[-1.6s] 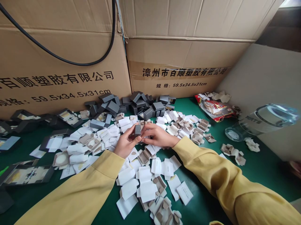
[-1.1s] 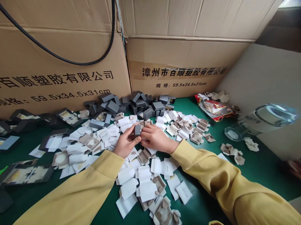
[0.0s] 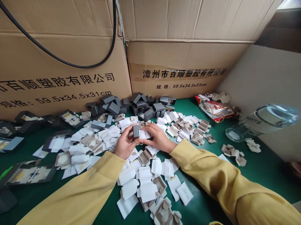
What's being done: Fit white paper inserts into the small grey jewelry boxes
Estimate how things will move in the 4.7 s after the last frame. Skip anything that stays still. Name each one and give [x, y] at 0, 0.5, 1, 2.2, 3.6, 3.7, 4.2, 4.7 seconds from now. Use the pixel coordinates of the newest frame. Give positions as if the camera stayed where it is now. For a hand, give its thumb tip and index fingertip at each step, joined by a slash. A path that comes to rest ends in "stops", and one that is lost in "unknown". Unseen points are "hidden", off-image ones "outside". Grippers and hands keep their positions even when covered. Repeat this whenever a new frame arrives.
small grey jewelry box: [136, 132] [136, 132] [137, 131] [137, 133] [143, 131] stops
white paper insert: [145, 134] [143, 135] [145, 134] [139, 137] [143, 138] stops
left hand: [141, 138]/[136, 125] [141, 137]/[135, 126] [142, 138]/[137, 125] [133, 132]/[135, 123] [139, 133]/[140, 133] [140, 134]/[140, 132] [142, 137]/[141, 132] [142, 135]/[139, 133]
right hand: [141, 143]/[141, 130] [141, 143]/[141, 133] [143, 141]/[143, 135] [143, 136]/[142, 136] [144, 134]/[147, 134] [144, 134]/[146, 134] [143, 135]/[145, 136] [144, 136]/[143, 134]

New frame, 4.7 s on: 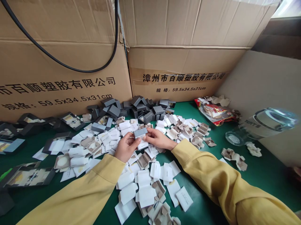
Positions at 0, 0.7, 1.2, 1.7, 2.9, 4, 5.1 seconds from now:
small grey jewelry box: [141, 133] [140, 132] [139, 132] [140, 132] [147, 141] [126, 129] [130, 106]
left hand: [141, 138]/[138, 136] [143, 140]/[140, 133] [138, 136]/[138, 130] [138, 140]/[138, 127] [139, 146]/[147, 141] [125, 135]/[124, 125] [131, 138]/[137, 138]
right hand: [143, 139]/[142, 137] [143, 139]/[142, 135] [145, 136]/[143, 132] [146, 134]/[144, 132] [143, 138]/[145, 137] [149, 132]/[145, 128] [128, 104]/[125, 98]

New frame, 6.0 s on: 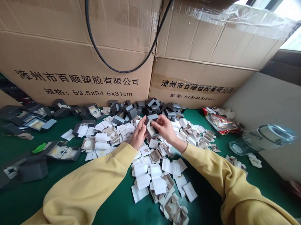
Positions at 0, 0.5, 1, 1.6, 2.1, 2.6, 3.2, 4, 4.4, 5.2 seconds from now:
small grey jewelry box: [152, 126] [147, 130] [146, 131] [148, 133] [147, 135] [147, 136] [148, 137] [150, 140] [150, 140] [153, 134]
white paper insert: hidden hidden [166, 132] [166, 138] [175, 130] [171, 136] [169, 136] [165, 140] [171, 133] [161, 134]
right hand: [153, 120]/[156, 121] [167, 127]/[163, 129] [169, 138]/[163, 139] [171, 138]/[167, 139] [175, 130]/[174, 129] [174, 137]/[171, 137] [174, 137]/[171, 137] [171, 140]/[169, 140] [173, 134]/[173, 135] [167, 134]/[166, 134]

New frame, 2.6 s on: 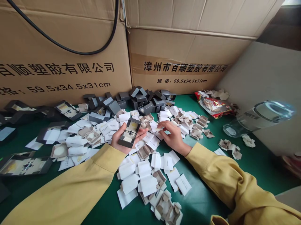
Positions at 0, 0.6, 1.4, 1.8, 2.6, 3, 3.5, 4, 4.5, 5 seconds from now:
small grey jewelry box: [129, 133] [130, 135] [134, 138] [133, 138] [136, 131] [139, 131] [141, 131] stops
white paper insert: [158, 129] [156, 131] [151, 136] [158, 126] [146, 130] [143, 134] [140, 135] stops
left hand: [126, 123]/[139, 125] [128, 124]/[139, 126] [134, 127]/[142, 127] [131, 127]/[140, 127] [129, 123]/[141, 122] [134, 128]/[138, 121] [135, 126]/[141, 121] stops
right hand: [161, 130]/[157, 130] [161, 131]/[158, 131] [159, 134]/[156, 135] [160, 126]/[160, 128] [153, 128]/[151, 129] [148, 132]/[144, 133] [145, 132]/[145, 129] [142, 136]/[142, 130] [143, 134]/[145, 133] [142, 134]/[143, 130]

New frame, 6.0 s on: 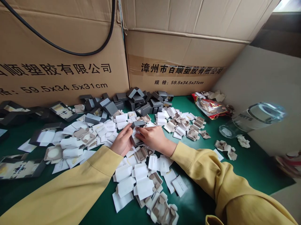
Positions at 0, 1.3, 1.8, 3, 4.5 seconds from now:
small grey jewelry box: [137, 132] [138, 131] [138, 132] [123, 130] [127, 134]
white paper insert: [135, 134] [135, 135] hidden [124, 130] [128, 133]
left hand: [133, 127]/[135, 121] [134, 126]/[139, 120] [134, 126]/[137, 119] [121, 124]/[130, 121] [123, 126]/[131, 123]
right hand: [137, 134]/[139, 132] [136, 135]/[141, 134] [135, 135]/[139, 131] [147, 133]/[147, 132] [148, 119]/[146, 121]

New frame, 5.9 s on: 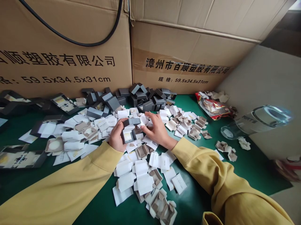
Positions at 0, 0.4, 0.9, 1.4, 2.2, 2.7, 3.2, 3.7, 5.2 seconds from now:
small grey jewelry box: [130, 130] [132, 132] [135, 136] [136, 137] [128, 134] [129, 135] [129, 134] [128, 134] [128, 138]
left hand: [122, 122]/[128, 119] [125, 123]/[132, 122] [129, 126]/[137, 124] [130, 127]/[138, 127] [125, 120]/[134, 119] [129, 121]/[139, 122] [127, 121]/[137, 122] [126, 120]/[136, 121] [128, 120]/[137, 124]
right hand: [143, 126]/[145, 116] [142, 127]/[142, 122] [146, 121]/[142, 120] [144, 124]/[143, 119] [150, 125]/[146, 119] [148, 128]/[143, 121] [146, 128]/[141, 121] [144, 127]/[142, 120] [147, 124]/[144, 118]

